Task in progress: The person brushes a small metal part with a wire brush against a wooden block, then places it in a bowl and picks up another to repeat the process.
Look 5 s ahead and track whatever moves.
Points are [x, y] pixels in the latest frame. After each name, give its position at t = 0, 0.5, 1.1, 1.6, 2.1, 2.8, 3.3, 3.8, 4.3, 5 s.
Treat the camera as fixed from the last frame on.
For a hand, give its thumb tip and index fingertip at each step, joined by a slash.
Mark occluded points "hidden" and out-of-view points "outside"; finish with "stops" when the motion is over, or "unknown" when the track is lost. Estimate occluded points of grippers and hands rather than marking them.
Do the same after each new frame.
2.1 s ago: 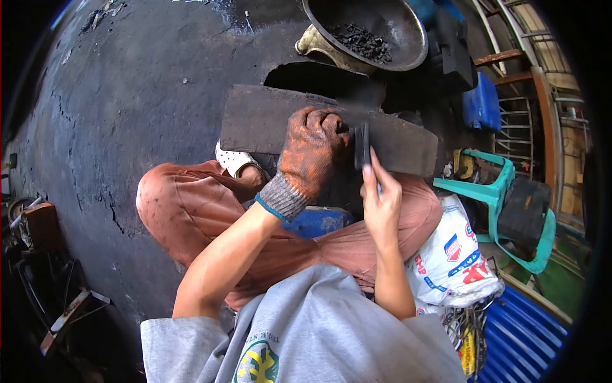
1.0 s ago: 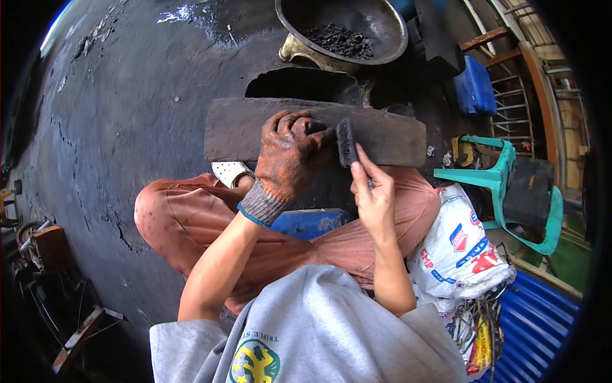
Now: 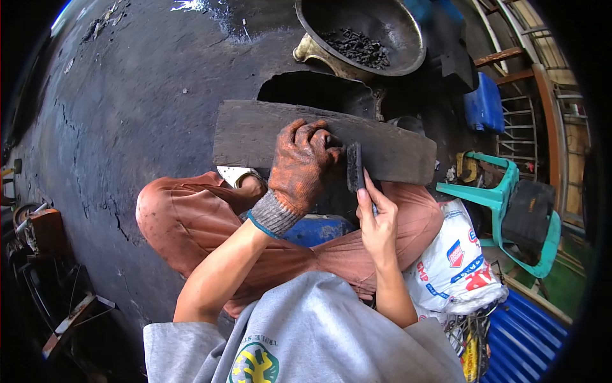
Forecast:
black wire brush: [358, 182] [357, 157] [364, 167] [366, 161] [368, 161] [374, 194] [369, 167] [383, 172] [368, 202] [371, 194]
small dark metal bolt: [343, 149] [343, 144] [350, 148] [351, 149] [351, 150] [357, 159] [353, 149] [368, 157] [365, 161] [361, 167]
left hand: [330, 160]/[335, 146] [332, 157]/[325, 137] [337, 158]/[332, 140] [337, 156]/[336, 139] [338, 153]/[334, 136] [341, 155]/[332, 133] [338, 161]/[344, 143] [354, 178]/[357, 150] [354, 174]/[364, 155] [347, 174]/[358, 154]
right hand: [357, 183]/[360, 163] [358, 163]/[361, 147] [364, 179]/[366, 164] [367, 166]/[369, 152] [368, 164]/[370, 151] [376, 198]/[375, 181] [370, 171]/[372, 156] [385, 176]/[386, 159] [375, 208]/[368, 190] [373, 202]/[372, 182]

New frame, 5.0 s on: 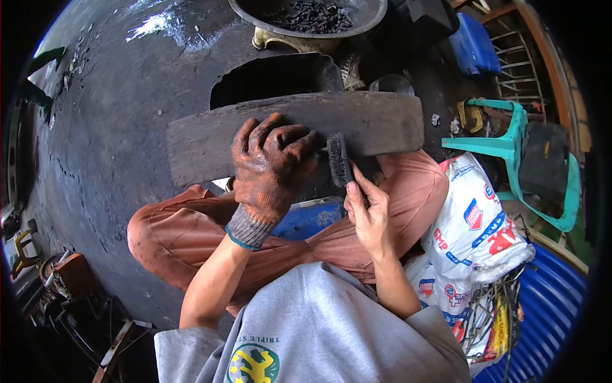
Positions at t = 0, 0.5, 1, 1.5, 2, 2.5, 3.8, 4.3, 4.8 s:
black wire brush: [344, 176] [345, 174] [339, 175] [330, 169] [326, 146] [326, 140] [339, 152] [339, 150] [340, 146]
small dark metal bolt: [322, 149] [323, 148] [316, 143] [309, 139] [308, 133] [310, 133] hidden hidden hidden
left hand: [310, 160]/[314, 135] [308, 163]/[311, 137] [304, 162]/[311, 139] [302, 162]/[306, 138] [301, 149]/[301, 135] [301, 150]/[302, 133] [312, 155]/[316, 133] stops
right hand: [346, 185]/[345, 161] [345, 185]/[345, 164] [340, 183]/[338, 161] [333, 176]/[334, 155] [326, 153]/[329, 134] [328, 146]/[331, 127] [340, 157]/[345, 137] [338, 158]/[342, 138] [344, 152]/[347, 132]

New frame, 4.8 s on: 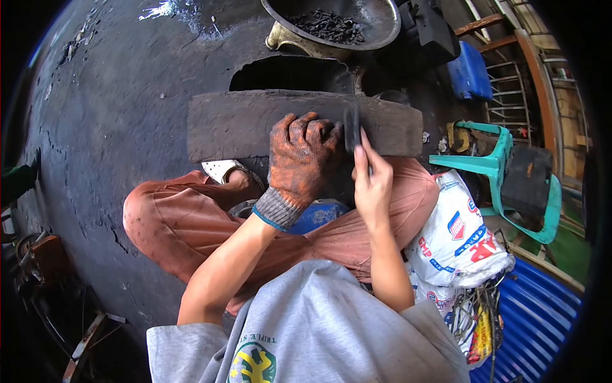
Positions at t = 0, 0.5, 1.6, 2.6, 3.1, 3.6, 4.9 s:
black wire brush: [356, 144] [358, 168] [361, 171] [369, 154] [360, 152] [356, 152] [439, 137]
small dark metal bolt: hidden hidden [346, 142] [346, 147] hidden hidden [170, 83]
left hand: [328, 148]/[340, 128] [330, 157]/[340, 128] [328, 153]/[337, 132] [330, 158]/[339, 136] [327, 160]/[338, 139] [324, 156]/[331, 135] [147, 99]/[161, 72]
right hand: [360, 149]/[362, 132] [360, 174]/[361, 156] [360, 177]/[362, 159] [370, 161]/[372, 142] [363, 160]/[362, 145] [360, 158]/[361, 142] [436, 136]/[432, 139]

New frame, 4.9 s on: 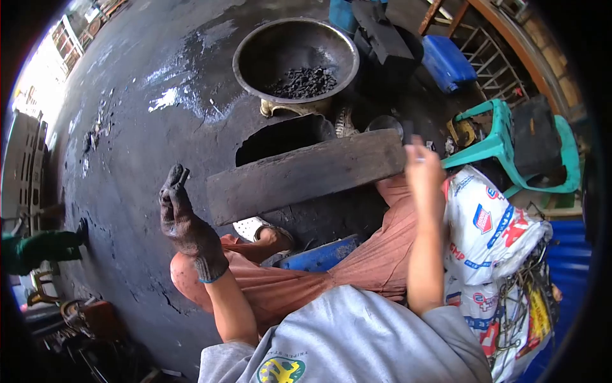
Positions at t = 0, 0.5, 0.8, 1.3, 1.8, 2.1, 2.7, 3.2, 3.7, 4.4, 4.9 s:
black wire brush: [413, 146] [385, 157] [440, 156] [417, 156] [415, 154] [421, 157] [332, 194] [346, 216] [341, 188] [335, 181] [356, 205]
small dark metal bolt: [184, 176] [221, 147] [304, 138] hidden hidden hidden hidden hidden hidden hidden hidden
small dark metal bolt: hidden hidden hidden hidden hidden [313, 143] [312, 186] [318, 181] stops
left hand: [172, 189]/[176, 170] [215, 158]/[211, 139] [283, 123]/[284, 107] [296, 86]/[287, 83] [297, 78]/[288, 80] [304, 154]/[308, 141] [301, 191]/[297, 172] [316, 193]/[309, 176] [315, 192]/[317, 175] [312, 183]/[303, 170] [316, 191]/[318, 176]
right hand: [408, 146]/[409, 149] [378, 164]/[374, 171] [440, 167]/[443, 159] [416, 161]/[420, 152] [415, 159]/[418, 149] [423, 166]/[423, 159] [335, 199]/[331, 185] [356, 214]/[349, 231] [340, 198]/[341, 175] [335, 187]/[335, 170] [359, 211]/[359, 193]

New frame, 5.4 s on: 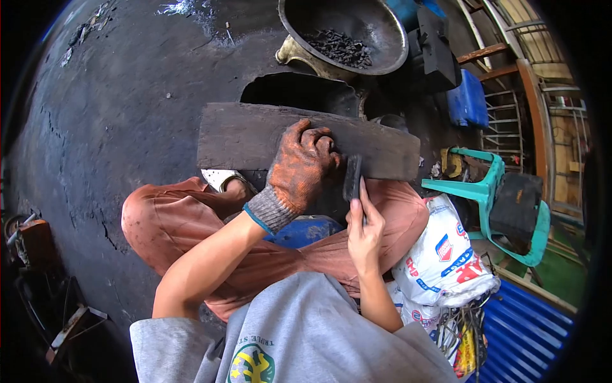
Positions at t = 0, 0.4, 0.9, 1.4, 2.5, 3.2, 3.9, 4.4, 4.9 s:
black wire brush: [354, 191] [355, 192] [366, 174] [355, 181] [369, 150] [365, 195] [359, 190] [359, 162] [341, 176]
small dark metal bolt: [342, 158] [343, 161] [347, 151] [342, 152] [344, 161] [347, 166] [337, 155] [330, 146] [331, 144]
left hand: [325, 160]/[330, 150] [330, 156]/[325, 139] [340, 165]/[344, 148] [329, 167]/[333, 152] [332, 162]/[338, 150] [329, 173]/[336, 158] [332, 157]/[326, 142] [322, 155]/[329, 138] [322, 159]/[329, 140]
right hand: [355, 196]/[358, 175] [354, 201]/[357, 182] [372, 180]/[372, 162] [355, 191]/[357, 170] [369, 157]/[368, 140] [365, 205]/[368, 185] [362, 200]/[361, 181] [361, 171]/[363, 152] [342, 185]/[344, 167]

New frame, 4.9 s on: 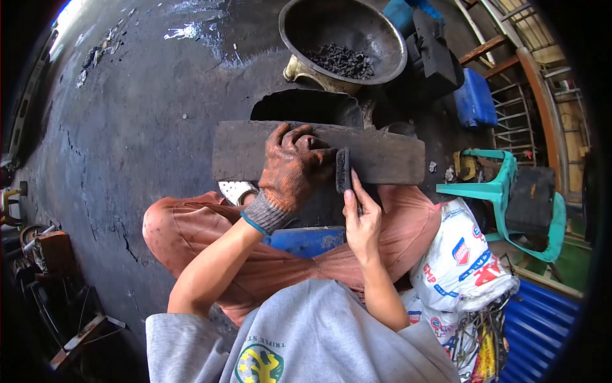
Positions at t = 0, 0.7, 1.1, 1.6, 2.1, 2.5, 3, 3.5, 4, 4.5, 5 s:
black wire brush: [345, 183] [349, 196] [347, 206] [349, 197] [347, 187] [354, 193] [360, 196] [346, 179] [347, 177] [350, 183] [360, 175]
small dark metal bolt: [334, 153] [335, 160] [336, 160] [338, 160] [335, 161] [336, 143] [340, 162] [334, 157] [334, 155] [335, 156] [346, 145]
left hand: [326, 168]/[331, 149] [321, 164]/[314, 149] [327, 162]/[316, 145] [329, 172]/[336, 157] [323, 170]/[323, 159] [329, 157]/[333, 141] [330, 170]/[333, 152] [327, 176]/[333, 156] [327, 174]/[333, 155] [330, 172]/[333, 155] [336, 170]/[345, 144]
right hand: [347, 191]/[349, 174] [351, 206]/[353, 187] [346, 216]/[351, 196] [351, 206]/[356, 184] [349, 194]/[352, 176] [358, 198]/[354, 180] [364, 203]/[362, 184] [348, 186]/[351, 165] [348, 185]/[352, 165] [350, 190]/[356, 169] [366, 178]/[359, 162]

